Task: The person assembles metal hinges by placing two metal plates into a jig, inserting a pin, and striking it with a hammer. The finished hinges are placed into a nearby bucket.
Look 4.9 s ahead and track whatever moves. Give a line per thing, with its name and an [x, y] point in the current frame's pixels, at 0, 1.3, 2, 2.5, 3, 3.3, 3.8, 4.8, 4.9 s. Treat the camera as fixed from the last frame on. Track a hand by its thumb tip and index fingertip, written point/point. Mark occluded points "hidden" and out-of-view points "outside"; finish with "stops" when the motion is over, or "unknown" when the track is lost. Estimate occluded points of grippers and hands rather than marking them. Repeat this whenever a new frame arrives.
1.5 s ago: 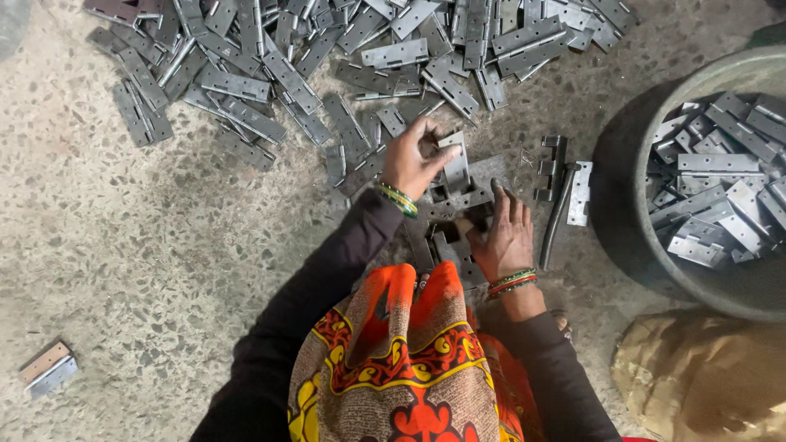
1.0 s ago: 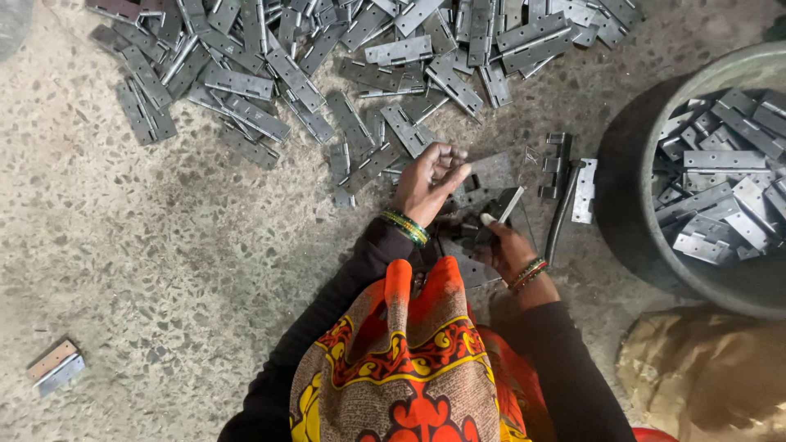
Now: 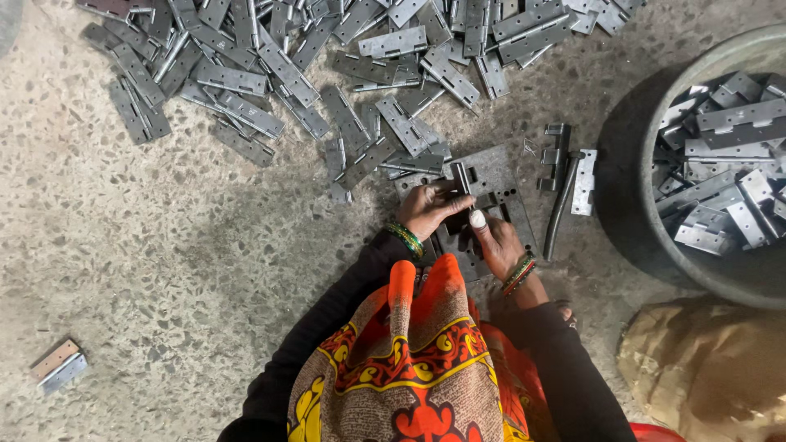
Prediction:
long steel bolt used as a hammer: [560, 205] [567, 188] [494, 165] [494, 178] stops
steel hinge: [464, 187] [493, 168] [481, 173] [483, 200] [573, 163] hidden hidden hidden hidden
steel hinge: [402, 125] [402, 125] [402, 125] [402, 125] [402, 125] [402, 125] [402, 125] [448, 157] [464, 175]
left hand: [471, 202]/[464, 201] [474, 188]/[480, 175] [472, 186]/[475, 173] [472, 196]/[471, 199] [467, 196]/[467, 184] [413, 176]/[425, 157] [419, 168]/[422, 152] [437, 151]/[442, 141] [450, 163]/[456, 155]
right hand: [477, 217]/[470, 226] [562, 205]/[563, 215] [535, 205]/[535, 222] [505, 217]/[507, 218] [589, 204]/[585, 194] [691, 175]/[677, 162] [537, 190]/[535, 181] [497, 199]/[486, 203] [492, 197]/[476, 210]

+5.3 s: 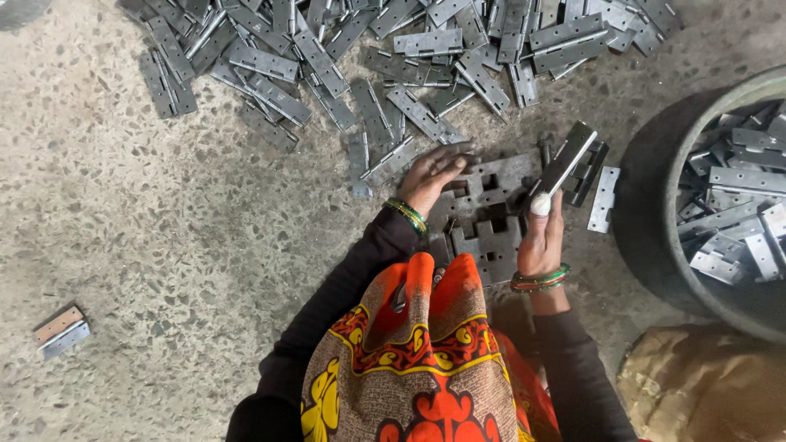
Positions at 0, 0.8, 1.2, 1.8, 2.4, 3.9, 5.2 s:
long steel bolt used as a hammer: [547, 166] [547, 166] [547, 166] [547, 166] [547, 166] [553, 180] [557, 225]
steel hinge: [564, 163] [478, 207] [487, 182] [502, 188] [488, 200] [504, 184] [565, 210]
left hand: [461, 166]/[470, 150] [473, 199]/[476, 194] [465, 181]/[473, 173] [475, 196]/[472, 198] [474, 197]/[478, 191] [494, 180]/[514, 167] [493, 196]/[491, 193]
right hand: [536, 205]/[536, 187] [501, 226]/[488, 226] [509, 209]/[505, 209] [512, 215]/[511, 229] [521, 213]/[511, 221] [547, 225]/[550, 230] [598, 224]/[591, 214]

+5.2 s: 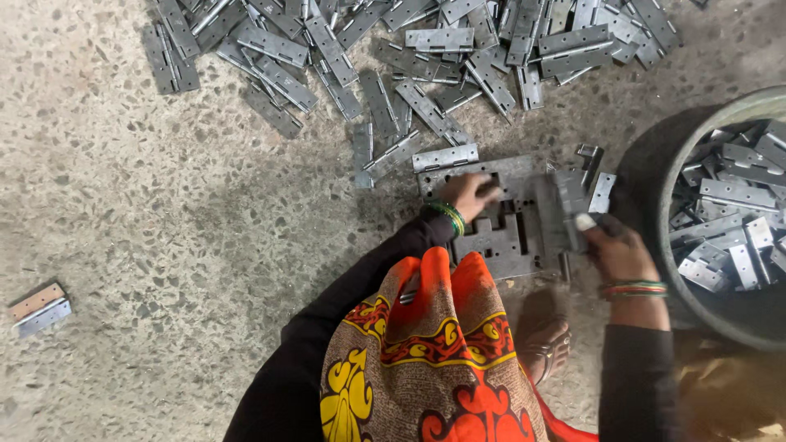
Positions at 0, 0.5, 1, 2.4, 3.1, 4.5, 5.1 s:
long steel bolt used as a hammer: [562, 246] [562, 246] [562, 246] [562, 246] [562, 246] [546, 226] [553, 218]
steel hinge: [445, 157] [472, 159] [501, 161] [490, 193] [480, 202] [506, 190] [509, 185]
left hand: [490, 192]/[488, 190] [436, 154]/[437, 145] [499, 174]/[485, 167] [489, 205]/[486, 191] [465, 204]/[466, 202] [484, 179]/[481, 187] [492, 182]/[501, 161]
right hand: [592, 227]/[585, 217] [708, 214]/[708, 202] [492, 212]/[512, 187] [491, 228]/[485, 218] [507, 230]/[497, 226] [549, 247]/[553, 252] [558, 249]/[555, 258]

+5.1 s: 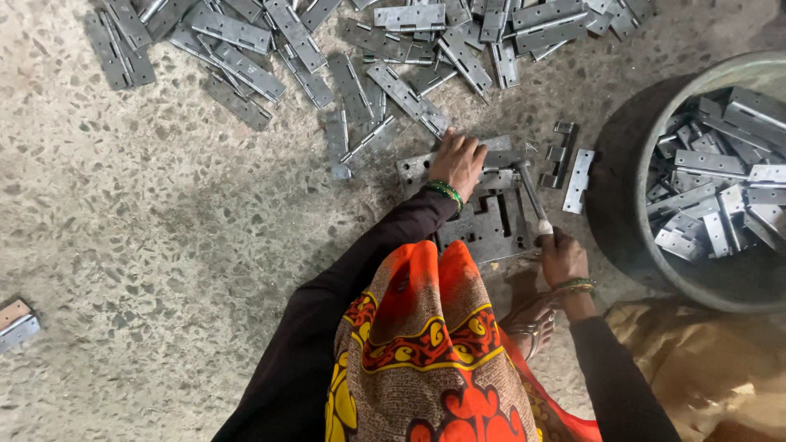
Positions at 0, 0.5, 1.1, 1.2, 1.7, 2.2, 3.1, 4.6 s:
long steel bolt used as a hammer: [534, 201] [540, 183] [499, 199] [515, 177] [494, 192] [559, 168] [531, 170] [549, 213]
steel hinge: [491, 168] [487, 164] [475, 163] [471, 156] [472, 154] [480, 166] [499, 175] [532, 197]
left hand: [474, 167]/[482, 145] [453, 172]/[458, 135] [453, 165]/[436, 142] [452, 166]/[434, 144] [444, 162]/[433, 154] [459, 162]/[449, 154] [483, 162]/[490, 159] [506, 195]/[500, 185]
right hand: [545, 230]/[542, 239] [546, 213]/[545, 224] [510, 222]/[514, 228] [519, 218]/[525, 215] [506, 216]/[507, 225] [563, 197]/[552, 220] [532, 214]/[532, 222] [549, 200]/[552, 196]

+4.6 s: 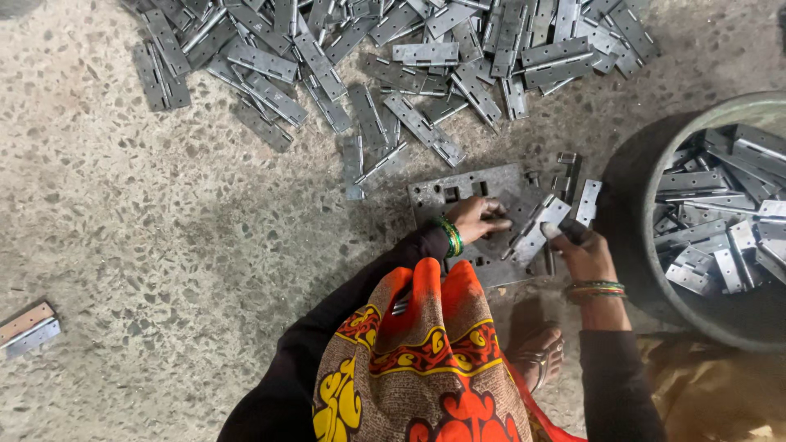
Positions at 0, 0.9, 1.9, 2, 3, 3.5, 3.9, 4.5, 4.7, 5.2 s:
steel hinge: [436, 140] hidden [502, 197] [501, 202] [459, 212] [461, 210] [462, 206] [503, 202] [526, 180] [475, 201]
left hand: [508, 223]/[503, 214] [455, 146]/[464, 137] [509, 185]/[500, 180] [506, 189]/[503, 180] [467, 211]/[460, 204] [469, 210]/[467, 202] [469, 213]/[468, 202] [452, 214]/[457, 210] [459, 208]/[463, 205] [466, 214]/[455, 223]
right hand: [549, 230]/[552, 226] [746, 231]/[764, 229] [503, 241]/[530, 225] [500, 234]/[511, 235] [469, 251]/[481, 246] [481, 239]/[477, 242] [482, 241]/[475, 247] [510, 222]/[507, 234] [526, 222]/[521, 224] [485, 234]/[489, 234]

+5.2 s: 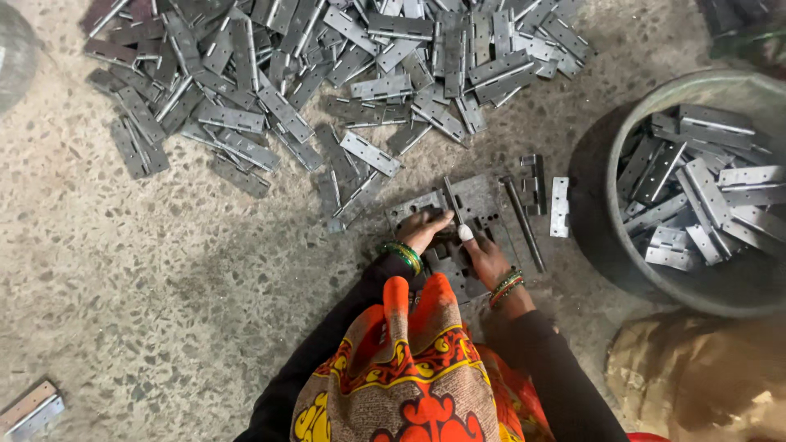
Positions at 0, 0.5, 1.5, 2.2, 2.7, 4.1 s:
long steel bolt used as a hammer: [524, 223] [524, 223] [524, 223] [524, 223] [524, 223] [519, 208]
steel hinge: [453, 203] [435, 193] [336, 69] stops
steel hinge: [440, 117] [440, 117] [434, 136] [466, 180] [480, 183] [483, 178]
left hand: [447, 216]/[439, 226] [430, 186]/[431, 193] [428, 139]/[436, 130] [451, 191]/[459, 145] [429, 190]/[416, 172] [466, 190]/[467, 185]
right hand: [468, 231]/[473, 231] [465, 230]/[469, 223] [479, 231]/[480, 219] [484, 224]/[494, 200] [491, 212]/[485, 231] [528, 235]/[542, 226]

